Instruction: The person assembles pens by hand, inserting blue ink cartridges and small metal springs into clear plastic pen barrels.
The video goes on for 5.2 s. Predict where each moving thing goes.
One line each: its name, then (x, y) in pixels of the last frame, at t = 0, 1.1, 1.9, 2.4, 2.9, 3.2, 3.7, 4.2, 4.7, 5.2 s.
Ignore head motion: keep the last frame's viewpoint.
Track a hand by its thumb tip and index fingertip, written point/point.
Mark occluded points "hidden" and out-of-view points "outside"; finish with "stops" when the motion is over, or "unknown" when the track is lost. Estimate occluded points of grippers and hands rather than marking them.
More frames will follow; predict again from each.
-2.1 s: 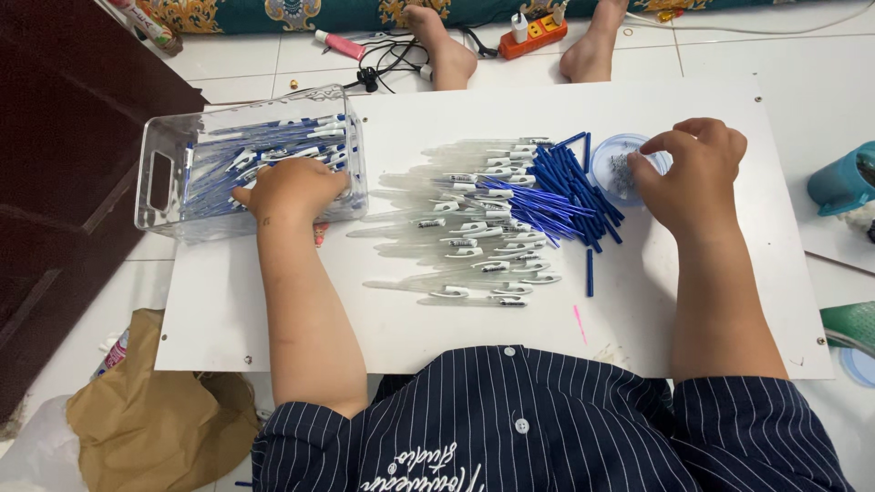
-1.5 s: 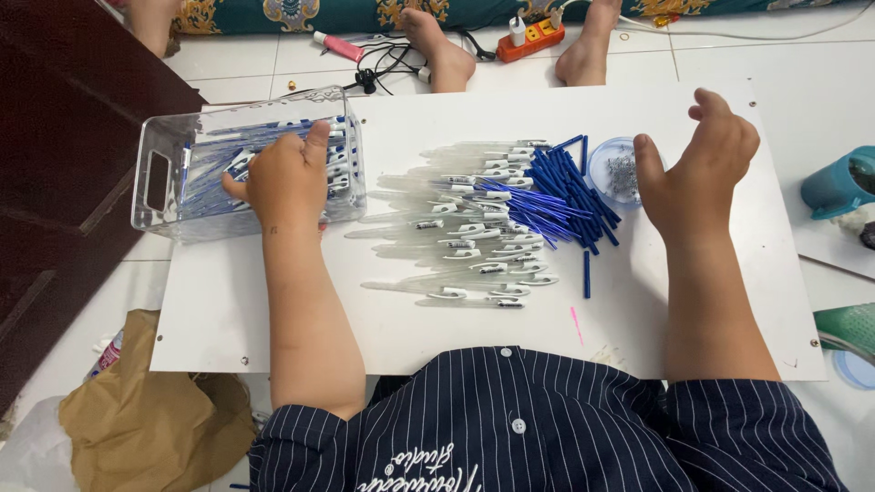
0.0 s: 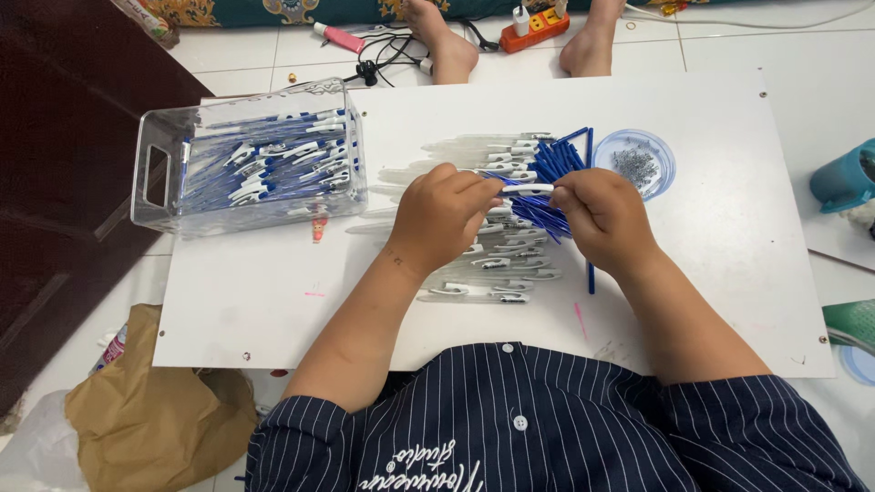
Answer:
clear pen barrel with white clip: (514, 189) (484, 175) (521, 207) (511, 205) (474, 162) (472, 165) (482, 177) (511, 218) (485, 197) hidden
left hand: (491, 198)/(501, 190) (471, 178)/(478, 171) (497, 190)/(516, 192) (491, 185)/(509, 184) (451, 162)/(475, 153) (474, 175)/(477, 152) (470, 178)/(475, 177) (514, 210)/(510, 213) (495, 212)/(474, 193) (318, 118)/(301, 124)
right hand: (560, 182)/(549, 191) (591, 189)/(599, 177) (550, 188)/(533, 198) (541, 198)/(528, 204) (572, 180)/(569, 174) (565, 190)/(563, 182) (555, 185)/(547, 178) (525, 214)/(520, 208) (637, 160)/(636, 149) (645, 142)/(648, 142)

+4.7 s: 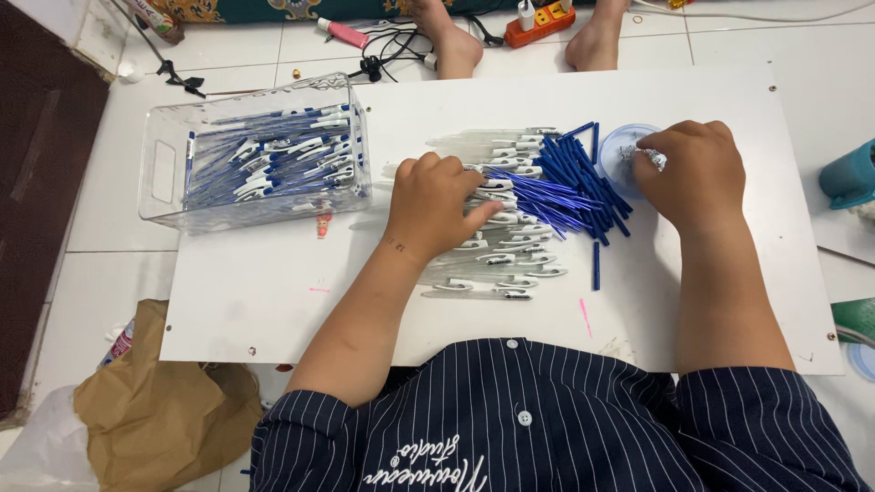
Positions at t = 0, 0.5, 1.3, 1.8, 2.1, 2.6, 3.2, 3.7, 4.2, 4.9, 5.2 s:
clear pen barrel with white clip: hidden hidden (327, 145) (418, 113) (525, 190) (522, 189) (502, 177) (492, 182) (516, 196) (481, 161) (479, 156)
left hand: (500, 207)/(479, 189) (323, 113)/(305, 119) (346, 149)/(332, 148) (409, 124)/(418, 99) (515, 197)/(530, 165) (512, 198)/(516, 178) (494, 187)/(496, 171) (485, 181)/(487, 165) (500, 186)/(512, 189) (465, 159)/(477, 156) (451, 161)/(474, 151)
right hand: (643, 155)/(643, 144) (652, 137)/(655, 137) (633, 150)/(632, 141) (674, 116)/(673, 105) (562, 190)/(552, 178) (563, 188)/(553, 181) (609, 161)/(596, 175) (580, 178)/(583, 170) (536, 195)/(531, 193) (583, 177)/(579, 168) (599, 174)/(595, 170)

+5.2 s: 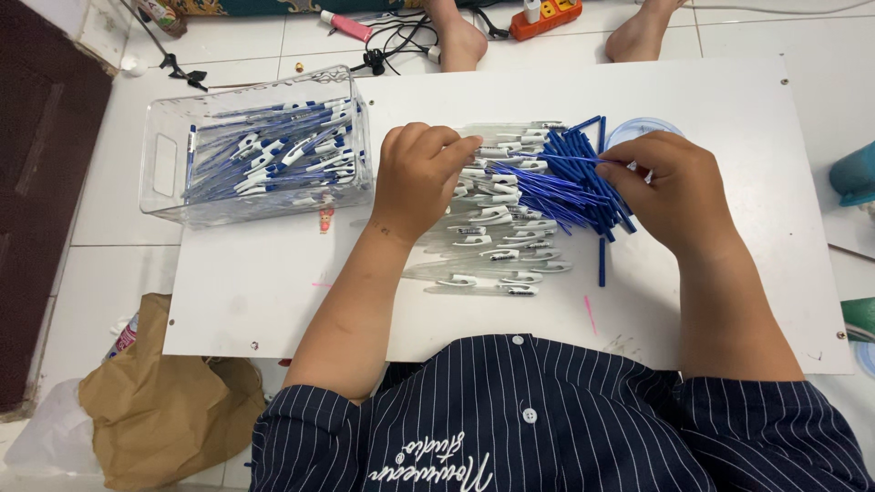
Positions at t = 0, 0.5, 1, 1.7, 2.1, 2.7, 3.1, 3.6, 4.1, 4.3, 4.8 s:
clear pen barrel with white clip: (483, 150) (478, 144) (474, 142) (482, 149) (515, 175) (523, 176) (491, 177) hidden hidden hidden hidden
thin blue ink cartridge: (561, 157) (569, 151) (571, 147) (553, 174) hidden hidden hidden hidden hidden hidden hidden
left hand: (455, 155)/(478, 145) (461, 151)/(472, 140) (455, 150)/(468, 137) (456, 147)/(478, 141) (493, 169)/(510, 166) (502, 173)/(514, 170) (474, 186)/(482, 174) (451, 142)/(444, 151) (329, 158)/(328, 132) (318, 152)/(334, 149) (361, 111)/(363, 88)
right hand: (605, 168)/(601, 164) (611, 162)/(613, 159) (616, 160)/(616, 156) (591, 175)/(590, 169) (555, 178)/(545, 171) (577, 166)/(560, 169) (640, 135)/(638, 132) (637, 136)/(636, 138) (642, 136)/(642, 138) (644, 137)/(640, 137) (629, 125)/(624, 126)

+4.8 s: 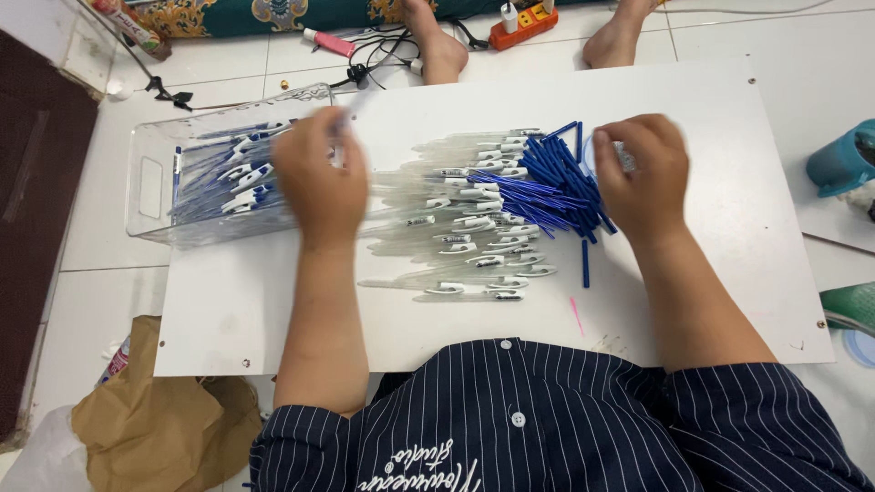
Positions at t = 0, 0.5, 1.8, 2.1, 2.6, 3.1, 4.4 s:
clear pen barrel with white clip: (350, 112) (503, 181) (463, 175) (471, 183) (477, 188) (438, 166) (452, 175)
left hand: (339, 129)/(340, 107) (485, 191)/(492, 172) (473, 181)/(470, 173) (474, 171)/(474, 178) (485, 179)/(482, 182) (431, 151)/(433, 157) (455, 159)/(467, 157)
right hand: (602, 131)/(597, 132) (557, 175)/(549, 164) (535, 199)/(529, 190) (551, 184)/(544, 181) (558, 177)/(548, 186) (613, 142)/(594, 161) (595, 139)/(578, 170)

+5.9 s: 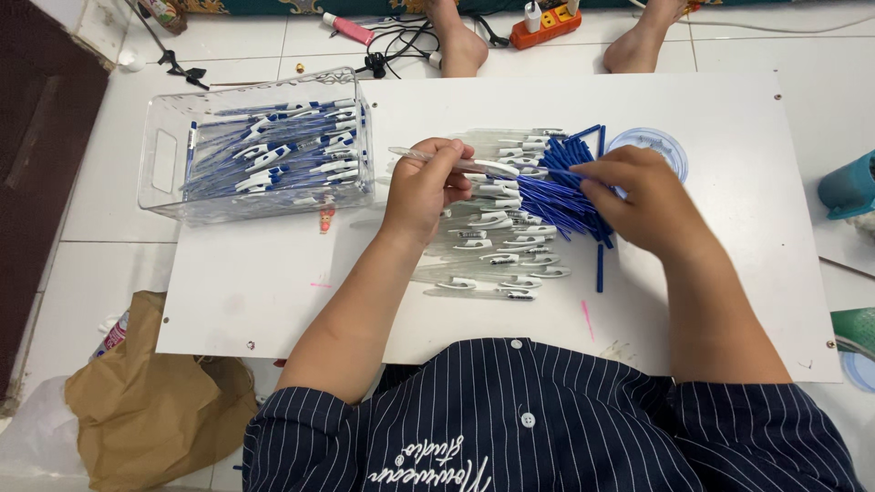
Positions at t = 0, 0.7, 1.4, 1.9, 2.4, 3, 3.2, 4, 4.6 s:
clear pen barrel with white clip: (458, 164) (496, 201) (470, 186) (477, 191) hidden hidden hidden hidden hidden
clear pen barrel with white clip: hidden hidden hidden hidden hidden hidden hidden (406, 112) (520, 189)
left hand: (459, 144)/(470, 151) (511, 179)/(518, 190) (487, 166)/(494, 155) (480, 173)/(465, 171) (432, 138)/(418, 136) (323, 168)/(329, 148) (323, 170)/(339, 161) (390, 119)/(390, 115) (508, 199)/(515, 183)
right hand: (583, 183)/(573, 165) (572, 187)/(551, 169) (644, 143)/(641, 135) (643, 166)/(635, 156) (671, 132)/(665, 135) (689, 131)/(684, 137) (682, 137)/(679, 143) (682, 125)/(679, 117) (572, 188)/(571, 172)

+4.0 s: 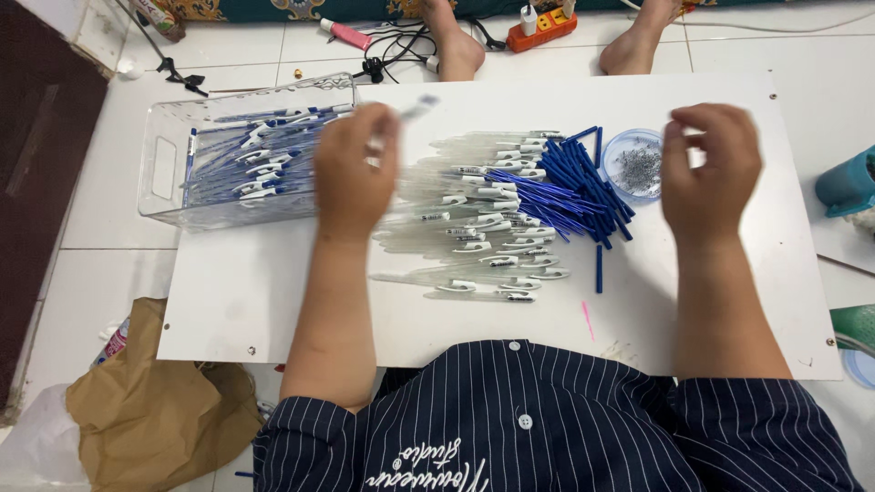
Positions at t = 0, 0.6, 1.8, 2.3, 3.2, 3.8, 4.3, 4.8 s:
clear pen barrel with white clip: (406, 115) (519, 190) (477, 159) (465, 156) (480, 177) (479, 170) (485, 181) (482, 174)
dark blue plastic tube: hidden hidden (587, 153) (637, 138) (577, 164) (570, 172) hidden hidden
thin blue ink cartridge: hidden hidden (537, 153) (558, 140) (525, 168) hidden hidden hidden
left hand: (390, 122)/(390, 118) (508, 200)/(514, 184) (465, 168)/(469, 159) (456, 166)/(462, 155) (476, 183)/(489, 170) (466, 180)/(476, 172) (471, 186)/(486, 178) (478, 178)/(490, 166)
right hand: (679, 124)/(675, 116) (571, 188)/(570, 172) (632, 148)/(613, 167) (682, 132)/(666, 150) (621, 150)/(602, 174) (580, 181)/(584, 172) (568, 177)/(561, 177) (548, 184)/(543, 172)

